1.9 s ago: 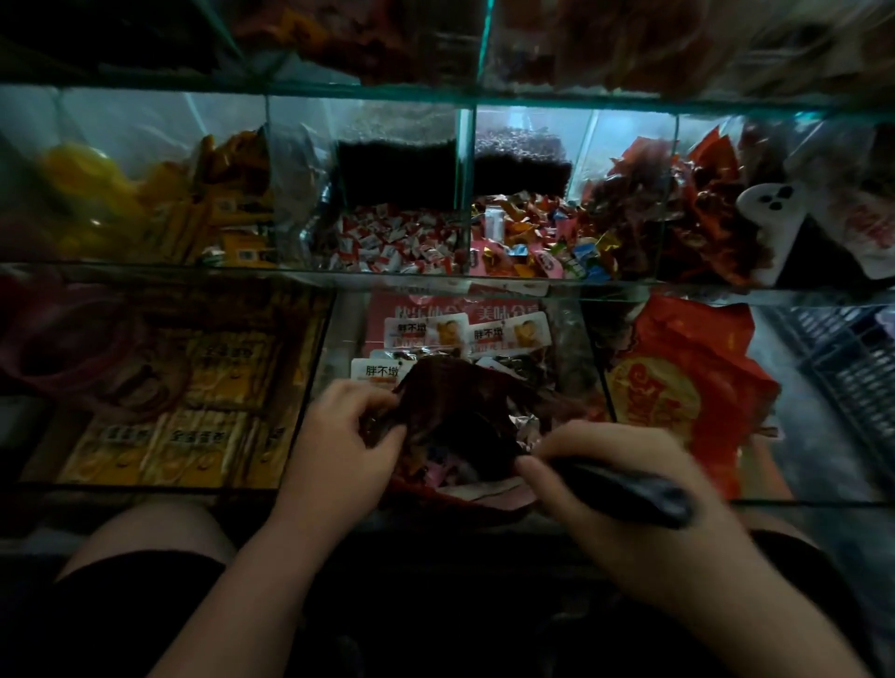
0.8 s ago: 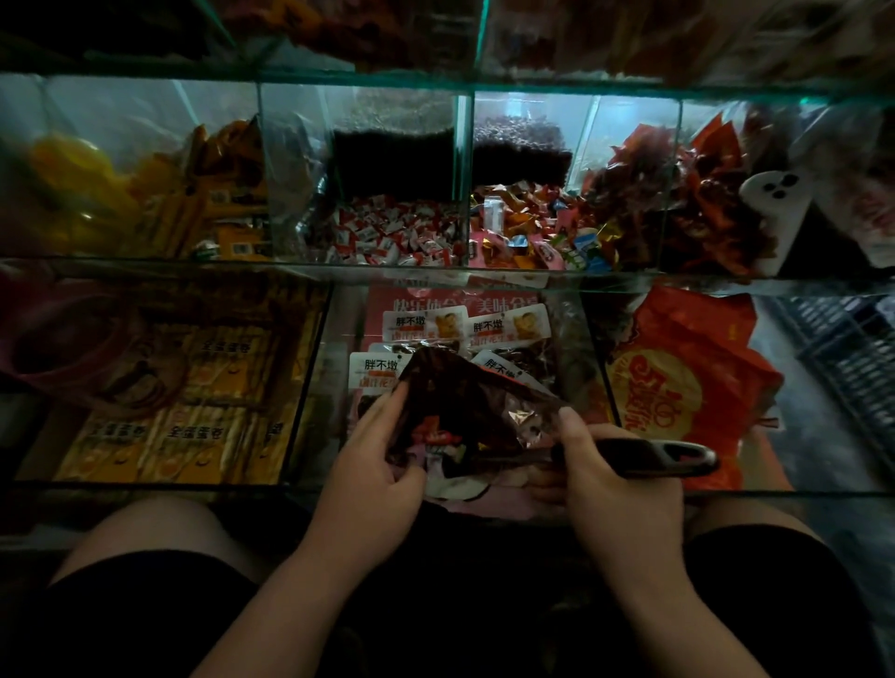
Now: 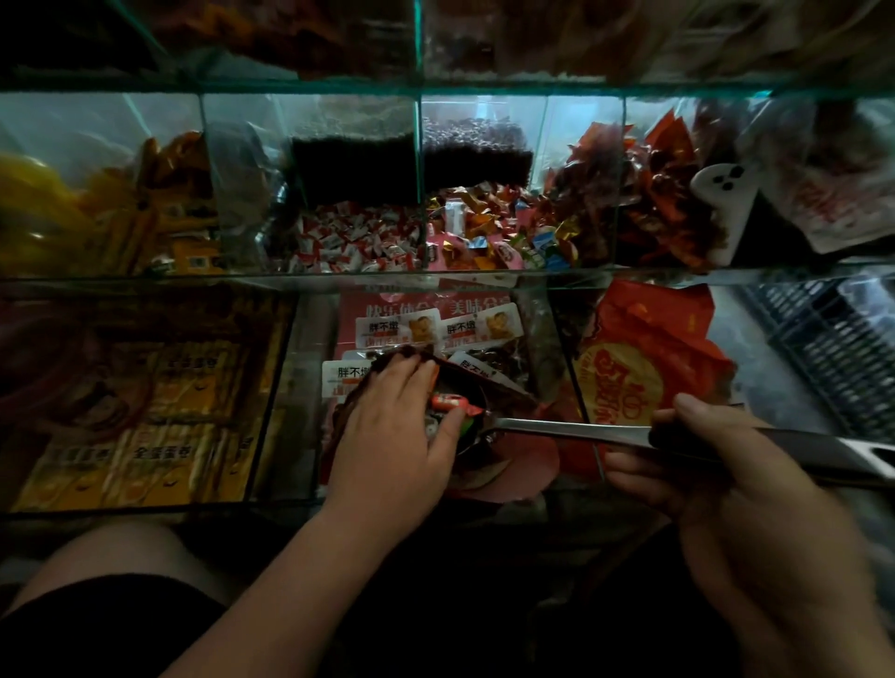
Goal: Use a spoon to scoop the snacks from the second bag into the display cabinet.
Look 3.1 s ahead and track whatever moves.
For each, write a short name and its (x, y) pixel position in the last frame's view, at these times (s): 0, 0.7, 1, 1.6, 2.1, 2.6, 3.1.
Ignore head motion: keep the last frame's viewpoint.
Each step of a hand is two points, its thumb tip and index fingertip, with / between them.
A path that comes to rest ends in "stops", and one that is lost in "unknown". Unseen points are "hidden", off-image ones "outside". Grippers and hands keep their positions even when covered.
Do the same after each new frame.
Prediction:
black ladle with steel shaft: (636, 436) (672, 250) (548, 245) (479, 368) (430, 454) (431, 452) (535, 437)
open red foil candy bag: (459, 436) (459, 436) (459, 436) (459, 436) (432, 419) (420, 416) (438, 426)
scoop of wrapped candies: (447, 414) (513, 220) hidden hidden hidden hidden hidden
scoop of wrapped candies: hidden hidden hidden hidden hidden (375, 455) (377, 433)
left hand: (460, 399)/(430, 353) (463, 212)/(443, 180) (406, 255)/(404, 234) (368, 324)/(377, 309) (351, 448)/(367, 398) (353, 460)/(363, 383) (372, 433)/(366, 374)
right hand: (664, 398)/(656, 426) (703, 220)/(686, 226) (550, 226)/(542, 234) unknown

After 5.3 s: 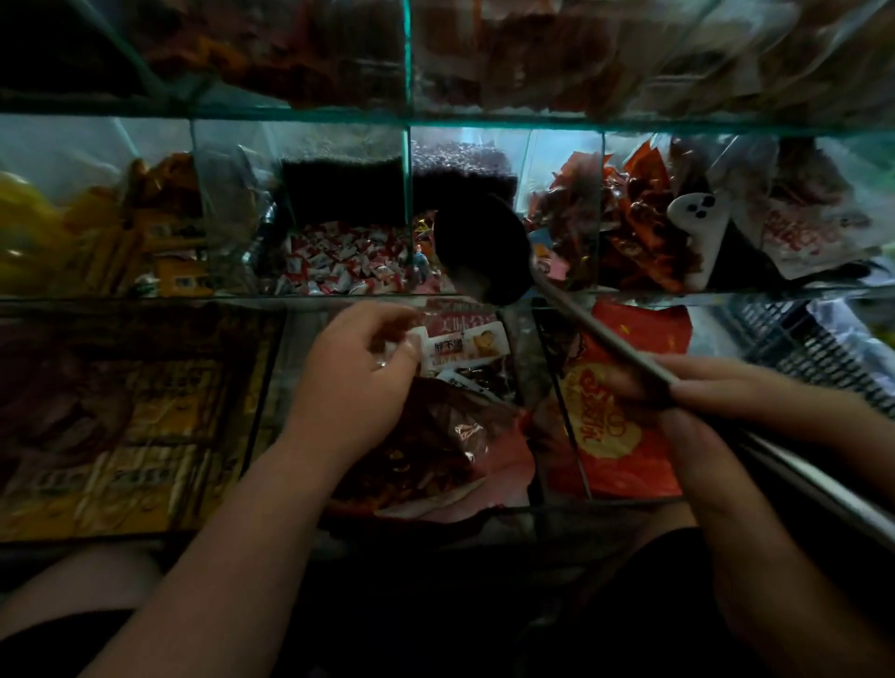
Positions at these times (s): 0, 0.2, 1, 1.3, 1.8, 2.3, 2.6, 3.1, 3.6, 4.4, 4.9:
black ladle with steel shaft: hidden hidden (459, 456) (474, 450) (460, 451) (531, 446) (574, 452) (601, 417) (639, 367) (555, 244) (627, 295)
open red foil candy bag: (441, 454) (441, 454) (414, 442) (416, 444) (408, 448) (424, 448) (434, 450) stops
scoop of wrapped candies: hidden hidden hidden (388, 486) (371, 479) (397, 456) (427, 445) (443, 390) (466, 311) (500, 220) hidden
left hand: (414, 332)/(420, 310) (371, 381)/(379, 379) (354, 489)/(363, 399) (352, 491)/(359, 397) (344, 495)/(351, 399) (357, 479)/(358, 398) (439, 479)/(432, 418) (453, 436)/(441, 393) (464, 328)/(457, 296) (500, 236)/(474, 187) (437, 269)/(429, 234)

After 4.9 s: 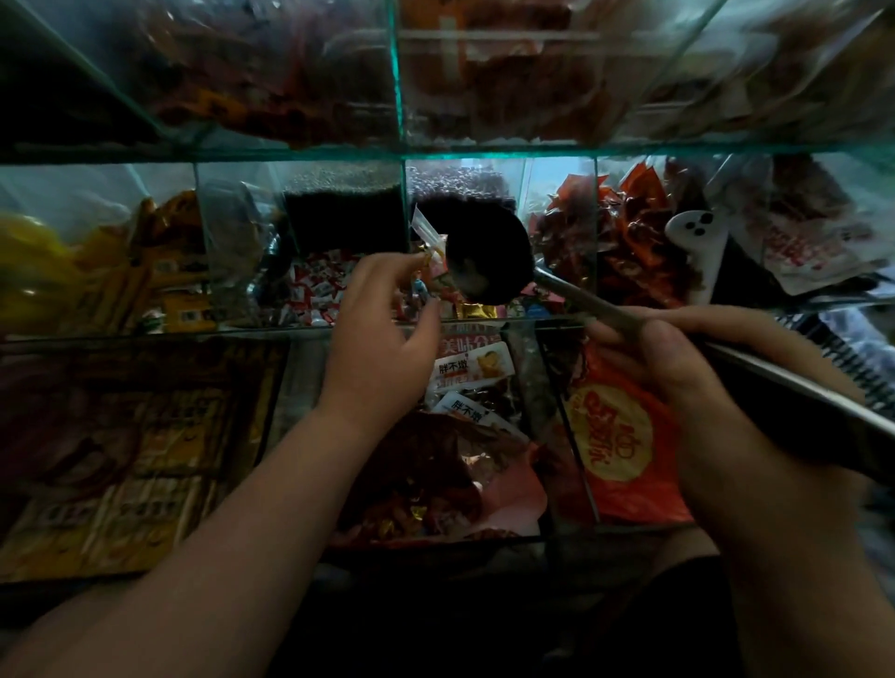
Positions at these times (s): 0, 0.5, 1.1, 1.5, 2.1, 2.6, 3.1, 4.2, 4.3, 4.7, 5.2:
black ladle with steel shaft: (622, 322) (516, 499) (444, 504) (493, 504) (605, 477) (612, 481) (657, 314) (540, 460) (531, 471) (438, 508) (462, 499)
open red foil candy bag: (441, 478) (421, 479) (408, 477) (420, 481) (431, 479) (431, 479) (431, 479) (431, 479) (431, 479) (415, 466) (409, 476)
scoop of wrapped candies: hidden hidden hidden (374, 514) (432, 486) (434, 456) (498, 260) hidden hidden hidden hidden
left hand: (433, 299)/(424, 264) (347, 475)/(346, 451) (359, 529)/(353, 443) (361, 524)/(358, 434) (438, 480)/(417, 420) (443, 454)/(434, 402) (494, 246)/(482, 215) (385, 417)/(370, 372) (356, 453)/(347, 420) (364, 507)/(365, 440) (348, 521)/(341, 431)
right hand: (615, 333)/(567, 328) (487, 506)/(489, 521) (423, 478)/(423, 500) (479, 467)/(468, 489) (638, 417)/(613, 458) (604, 479)/(604, 472) (683, 290)/(676, 294) unknown

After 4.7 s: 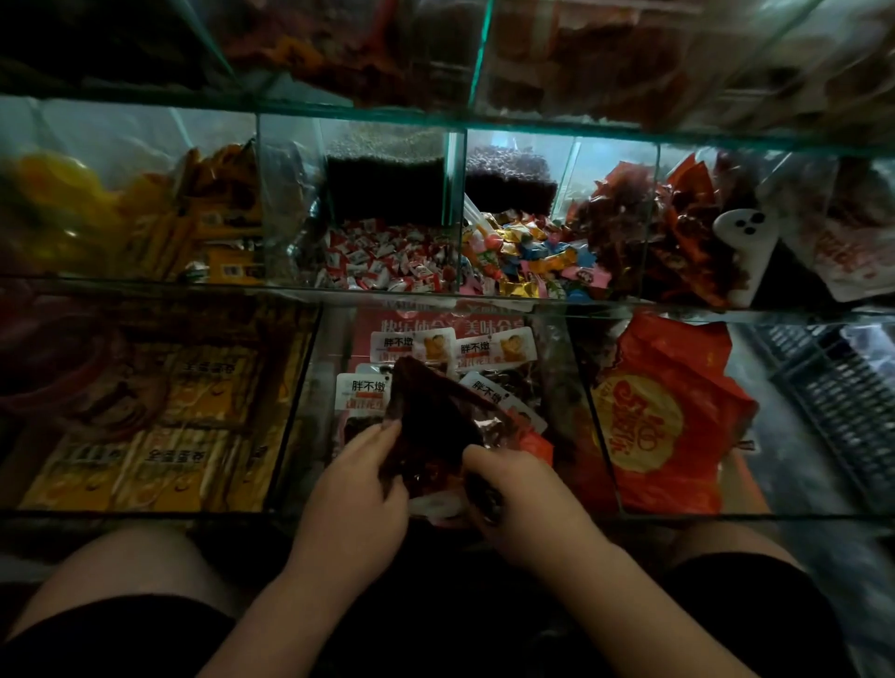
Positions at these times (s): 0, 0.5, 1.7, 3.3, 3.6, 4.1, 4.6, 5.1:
black ladle with steel shaft: (473, 478) (498, 471) (671, 421) (548, 494) (464, 458) (500, 467) (598, 462) (624, 455)
open red foil candy bag: (450, 436) (445, 445) (468, 453) (451, 441) (440, 439) (440, 447) (462, 451) (462, 449)
scoop of wrapped candies: hidden (407, 477) (492, 358) hidden hidden hidden hidden hidden
scoop of wrapped candies: hidden hidden hidden hidden hidden (378, 475) (417, 428) (481, 398)
left hand: (398, 471)/(403, 407) (383, 482)/(381, 396) (498, 373)/(480, 322) (370, 467)/(375, 422) (384, 488)/(382, 409) (369, 487)/(371, 396) (425, 431)/(391, 383) (472, 399)/(442, 345)
right hand: (462, 499)/(462, 482) (475, 451)/(488, 468) (686, 391)/(690, 394) (510, 533)/(480, 508) (443, 449)/(435, 459) (510, 437)/(494, 448) (646, 435)/(615, 450) (621, 433)/(631, 445)

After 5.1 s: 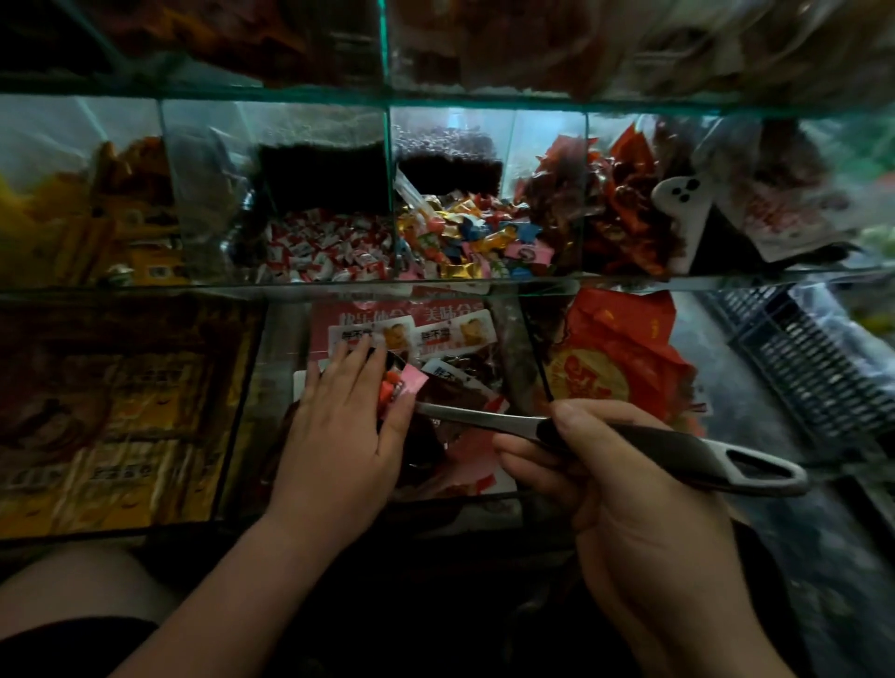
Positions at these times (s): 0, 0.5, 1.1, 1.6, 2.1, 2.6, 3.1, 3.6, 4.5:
black ladle with steel shaft: (545, 429) (620, 310) (557, 211) (511, 331) (455, 475) (415, 452) (404, 467) (425, 454) (524, 439)
open red foil candy bag: (406, 440) (406, 440) (406, 440) (406, 440) (406, 440) (380, 431) (393, 429) (380, 430) (413, 433)
scoop of wrapped candies: (401, 384) (473, 241) hidden hidden hidden hidden hidden hidden hidden
left hand: (407, 386)/(380, 334) (466, 252)/(451, 206) (473, 250)/(450, 212) (437, 257)/(408, 203) (281, 436)/(257, 394) (314, 468)/(312, 400) (317, 485)/(297, 403) (316, 483)/(293, 403) (362, 435)/(343, 385)
right hand: (545, 408)/(549, 418) (642, 303)/(651, 302) (538, 252)/(536, 219) unknown

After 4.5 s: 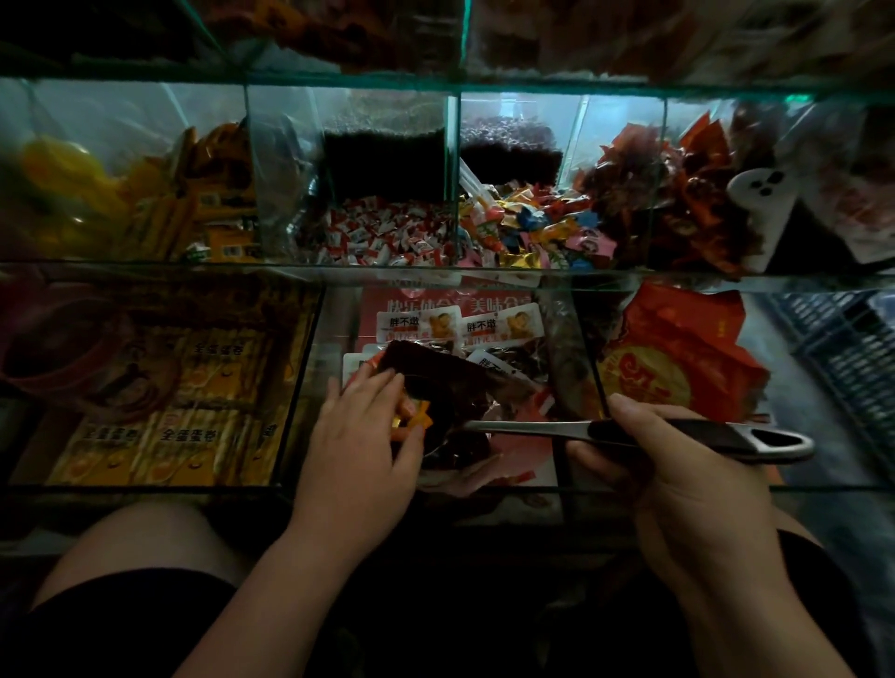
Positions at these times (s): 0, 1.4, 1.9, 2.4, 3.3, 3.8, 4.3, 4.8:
black ladle with steel shaft: (587, 431) (633, 176) (566, 299) (490, 438) (454, 432) (536, 430) (636, 420) (713, 345)
open red foil candy bag: (464, 419) (464, 423) (464, 423) (433, 419) (436, 414) (456, 423) (463, 424) (463, 424)
scoop of wrapped candies: (413, 417) (591, 165) hidden hidden hidden hidden hidden hidden
scoop of wrapped candies: hidden hidden hidden hidden hidden (402, 428) (439, 391) (520, 292)
left hand: (417, 417)/(400, 367) (482, 268)/(449, 207) (428, 338)/(418, 288) (367, 452)/(369, 391) (370, 469)/(367, 375) (383, 455)/(369, 366) (454, 406)/(426, 348) (497, 305)/(489, 271)
right hand: (604, 398)/(615, 417) (622, 206)/(631, 190) unknown

